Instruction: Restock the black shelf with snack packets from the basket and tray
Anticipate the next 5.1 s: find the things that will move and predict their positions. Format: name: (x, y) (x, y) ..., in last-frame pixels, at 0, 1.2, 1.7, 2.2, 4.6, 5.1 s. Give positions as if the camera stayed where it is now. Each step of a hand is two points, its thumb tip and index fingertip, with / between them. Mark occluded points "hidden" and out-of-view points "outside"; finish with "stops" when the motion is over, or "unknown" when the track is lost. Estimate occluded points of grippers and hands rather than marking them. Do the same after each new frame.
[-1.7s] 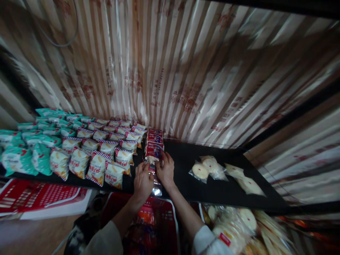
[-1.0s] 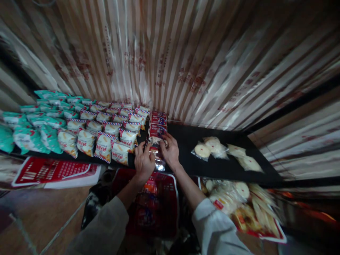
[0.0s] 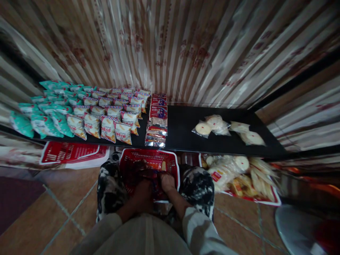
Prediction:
red and silver snack packet: (154, 180) (164, 168) (174, 155) (162, 123) (158, 122) (158, 122)
left hand: (149, 187)/(153, 186) (155, 171)/(151, 175) (163, 168)/(164, 161) (153, 135)/(153, 129) unknown
right hand: (163, 178)/(161, 180) (169, 178)/(167, 175) (180, 163)/(178, 162) (170, 125)/(170, 124) (145, 176)/(141, 174) (147, 171)/(145, 170)

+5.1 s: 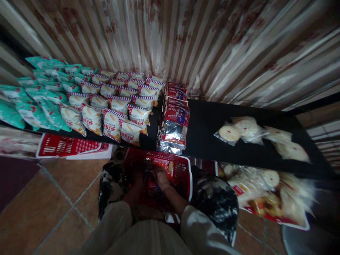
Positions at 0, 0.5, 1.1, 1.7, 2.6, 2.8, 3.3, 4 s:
red and silver snack packet: (149, 174) (149, 173) (160, 179) (217, 187) (187, 96) (182, 92) (181, 90) (176, 93)
right hand: (154, 173)/(151, 171) (163, 180)/(159, 179) (173, 201)/(169, 198) (222, 202)/(213, 186) (194, 97)/(197, 92) (188, 97)/(187, 95) (186, 94)/(184, 95) (182, 92)/(183, 90)

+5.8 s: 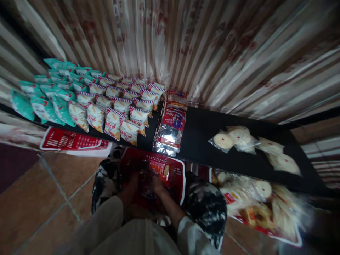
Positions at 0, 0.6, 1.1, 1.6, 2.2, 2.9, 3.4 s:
red and silver snack packet: (146, 178) (145, 175) (150, 186) (164, 192) (199, 169) (184, 105) (178, 102)
right hand: (148, 179)/(145, 176) (149, 178)/(147, 167) (149, 182)/(142, 180) (172, 195)/(165, 194) (204, 166)/(206, 152) (194, 105)/(197, 98) (187, 105)/(185, 100)

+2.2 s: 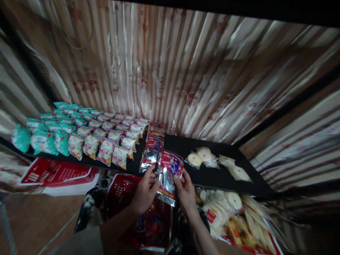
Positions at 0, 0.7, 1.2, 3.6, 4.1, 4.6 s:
red and silver snack packet: (169, 174) (159, 133) (156, 131) (154, 135) stops
red and silver snack packet: hidden hidden hidden (139, 220) (142, 217) (158, 197)
left hand: (158, 181)/(155, 167) (158, 144)/(159, 137) (155, 141)/(156, 136) (131, 217)/(137, 215) (135, 209)/(137, 202) (146, 204)/(142, 210)
right hand: (175, 175)/(178, 167) (167, 133)/(169, 129) (163, 133)/(162, 130) unknown

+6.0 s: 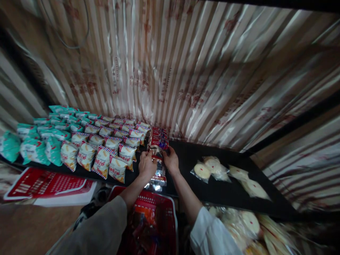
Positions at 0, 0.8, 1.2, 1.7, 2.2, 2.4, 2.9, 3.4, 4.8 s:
red and silver snack packet: hidden hidden hidden hidden (132, 226) (132, 236) (141, 241) (161, 226) (159, 155)
left hand: (154, 160)/(152, 151) (145, 166)/(149, 161) (128, 220)/(132, 218) unknown
right hand: (164, 151)/(166, 146) (171, 164)/(173, 158) (155, 217)/(151, 214) unknown

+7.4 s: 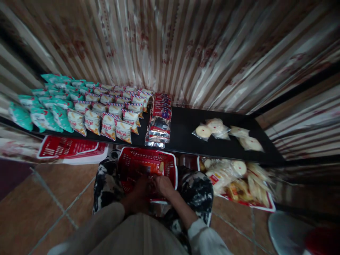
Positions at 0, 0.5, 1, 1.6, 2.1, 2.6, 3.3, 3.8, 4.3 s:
red and silver snack packet: (152, 184) (163, 171) (172, 154) (176, 109) (165, 100) stops
left hand: (152, 188)/(154, 186) (151, 174)/(153, 175) (165, 160)/(166, 160) (168, 128)/(174, 118) (170, 120)/(171, 117) (172, 130)/(170, 122) (168, 128)/(170, 121) (167, 128)/(170, 120) (164, 127)/(167, 120)
right hand: (155, 181)/(153, 181) (180, 159)/(177, 150) (174, 171)/(171, 161) (179, 114)/(183, 109) (171, 102)/(171, 100) (165, 98)/(167, 100) (168, 95)/(169, 95) unknown

